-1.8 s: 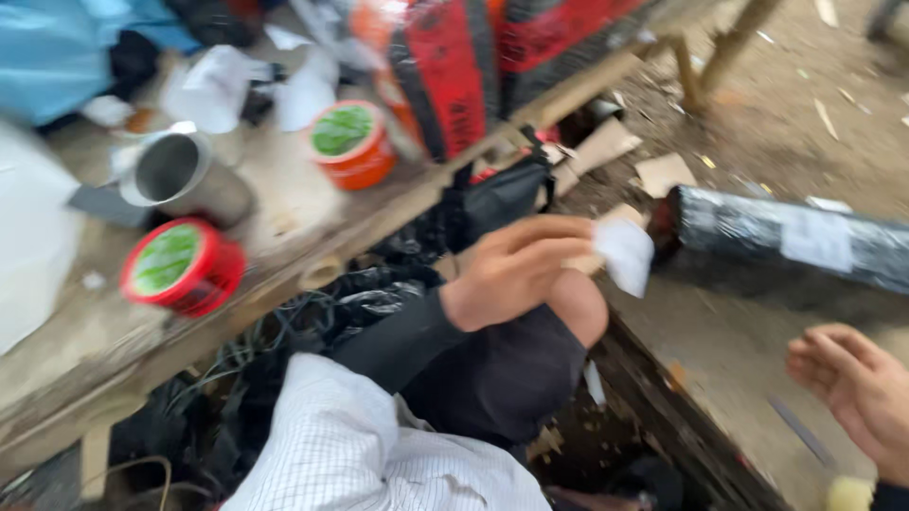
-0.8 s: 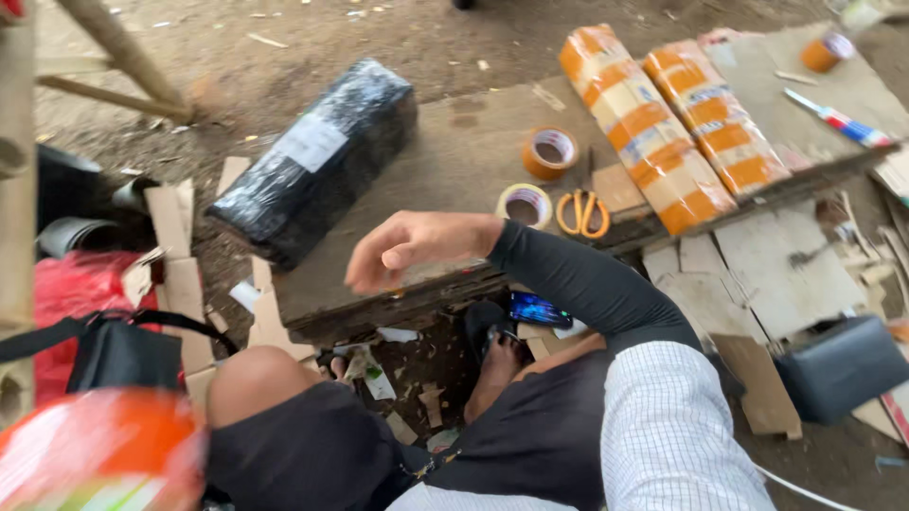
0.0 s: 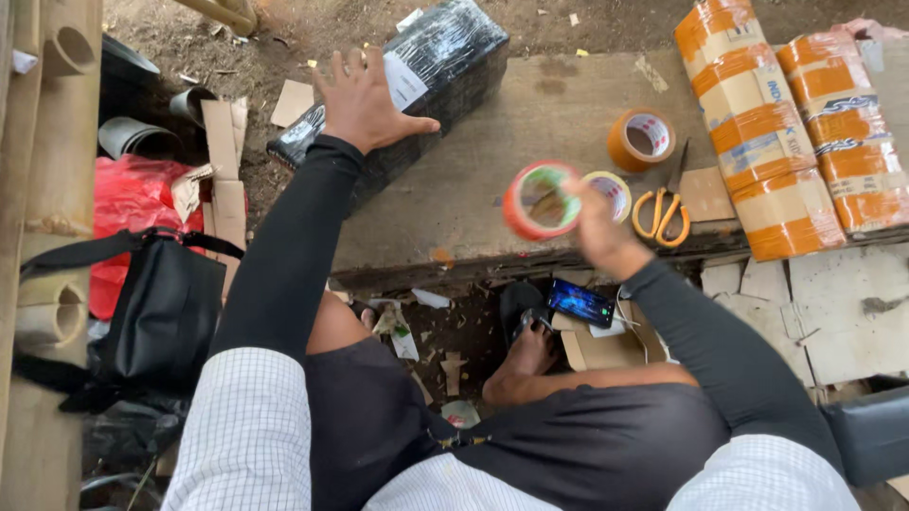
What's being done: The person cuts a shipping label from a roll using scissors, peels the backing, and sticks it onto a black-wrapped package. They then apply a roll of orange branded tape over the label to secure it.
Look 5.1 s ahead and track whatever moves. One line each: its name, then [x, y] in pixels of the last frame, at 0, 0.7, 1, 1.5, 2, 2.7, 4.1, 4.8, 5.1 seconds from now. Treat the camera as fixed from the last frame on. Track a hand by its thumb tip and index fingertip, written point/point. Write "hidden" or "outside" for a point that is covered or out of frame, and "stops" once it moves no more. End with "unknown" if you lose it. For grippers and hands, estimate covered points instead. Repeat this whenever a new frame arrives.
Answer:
black-wrapped package with label: [398, 97] [403, 184] [389, 147] [369, 178] [404, 149] [415, 151] [406, 142] stops
orange Shopee tape roll: [541, 200] [591, 124] [574, 180] [590, 196] [540, 204] [541, 228] [488, 232] [484, 243] [486, 243]
left hand: [433, 136]/[376, 46] [426, 230]/[431, 139] [394, 179]/[445, 126] [366, 207]/[444, 215] [382, 154]/[451, 156] [510, 186]/[416, 111] [454, 266]/[469, 195] [476, 281]/[479, 209] [468, 271]/[472, 212]
right hand: [573, 186]/[553, 184] [570, 161]/[602, 131] [588, 192]/[603, 152] [572, 208]/[582, 179] [543, 242]/[544, 196] [529, 253]/[529, 231] [512, 270]/[500, 222] [518, 276]/[515, 223] [518, 279]/[515, 224]

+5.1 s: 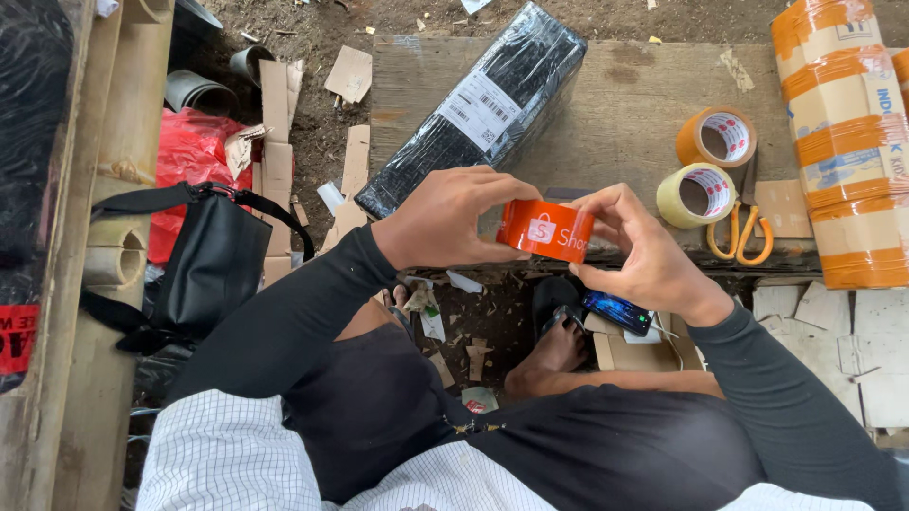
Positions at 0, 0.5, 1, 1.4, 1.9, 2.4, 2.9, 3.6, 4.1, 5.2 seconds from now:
orange Shopee tape roll: [545, 230] [540, 233] [549, 237] [553, 231] [566, 245] [558, 237] [558, 236] [553, 237] [555, 247] [559, 264]
left hand: [522, 258]/[535, 196] [534, 268]/[543, 197] [535, 274]/[538, 200] [527, 262]/[535, 195] [528, 277]/[532, 215] [530, 268]/[532, 204] [528, 269]/[539, 201] [535, 273]/[540, 202] [534, 273]/[564, 203] [534, 291]/[570, 225]
right hand: [574, 272]/[579, 214] [567, 271]/[574, 214] [575, 276]/[583, 219] [575, 268]/[587, 209] [561, 266]/[576, 212] [569, 265]/[580, 208] [570, 271]/[577, 219] [576, 279]/[577, 225] [568, 291]/[591, 214] [567, 298]/[588, 242]

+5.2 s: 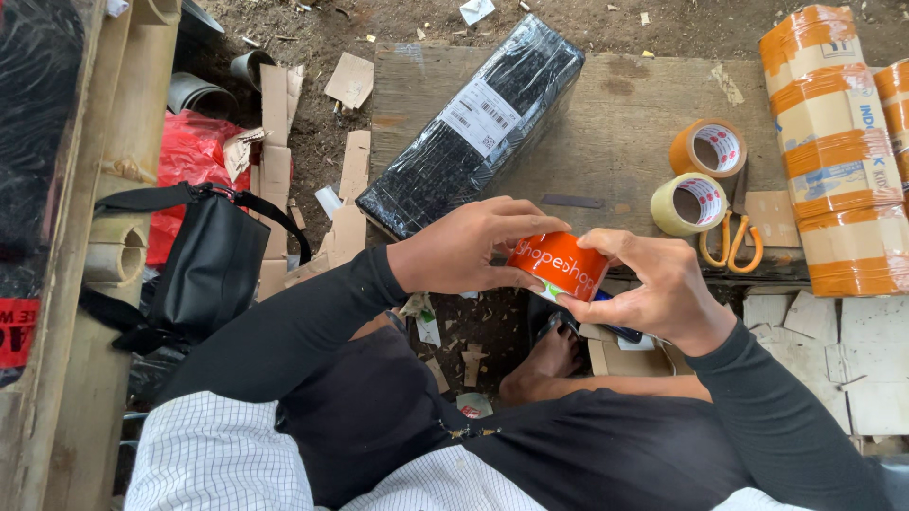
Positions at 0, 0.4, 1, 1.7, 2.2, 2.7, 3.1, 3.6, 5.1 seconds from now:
black-wrapped package with label: [474, 125] [474, 125] [474, 125] [474, 125] [474, 125] [474, 125] [474, 125] [474, 125] [474, 179]
orange Shopee tape roll: [558, 264] [558, 262] [554, 262] [557, 265] [575, 237] [607, 227] [598, 229] [584, 231] [496, 157]
left hand: [533, 290]/[569, 226] [535, 288]/[570, 223] [530, 288]/[567, 224] [533, 290]/[569, 227] [531, 259]/[572, 196] [567, 242]/[583, 224] [560, 235]/[575, 220] [561, 248]/[574, 222] [475, 105]/[486, 113]
right hand: [566, 297]/[587, 242] [569, 297]/[589, 237] [564, 303]/[581, 250] [565, 301]/[583, 250] [561, 282]/[580, 240] [547, 258]/[594, 246] [542, 262]/[588, 254] [574, 246]/[601, 231] [567, 150]/[605, 120]

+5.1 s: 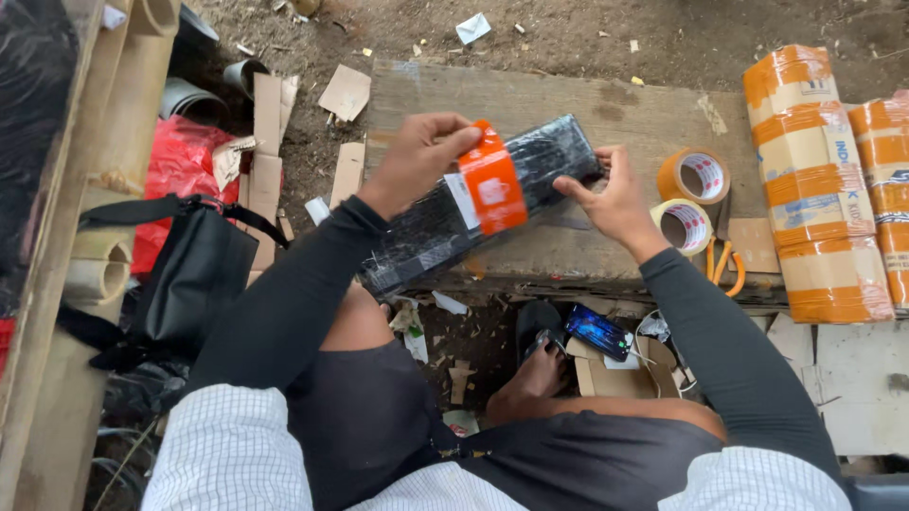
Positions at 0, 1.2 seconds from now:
black-wrapped package with label: [469, 203] [499, 182]
orange Shopee tape roll: [491, 185] [608, 202]
left hand: [472, 133]/[482, 141] [559, 78]/[553, 90]
right hand: [560, 179]/[597, 150] [622, 176]/[617, 200]

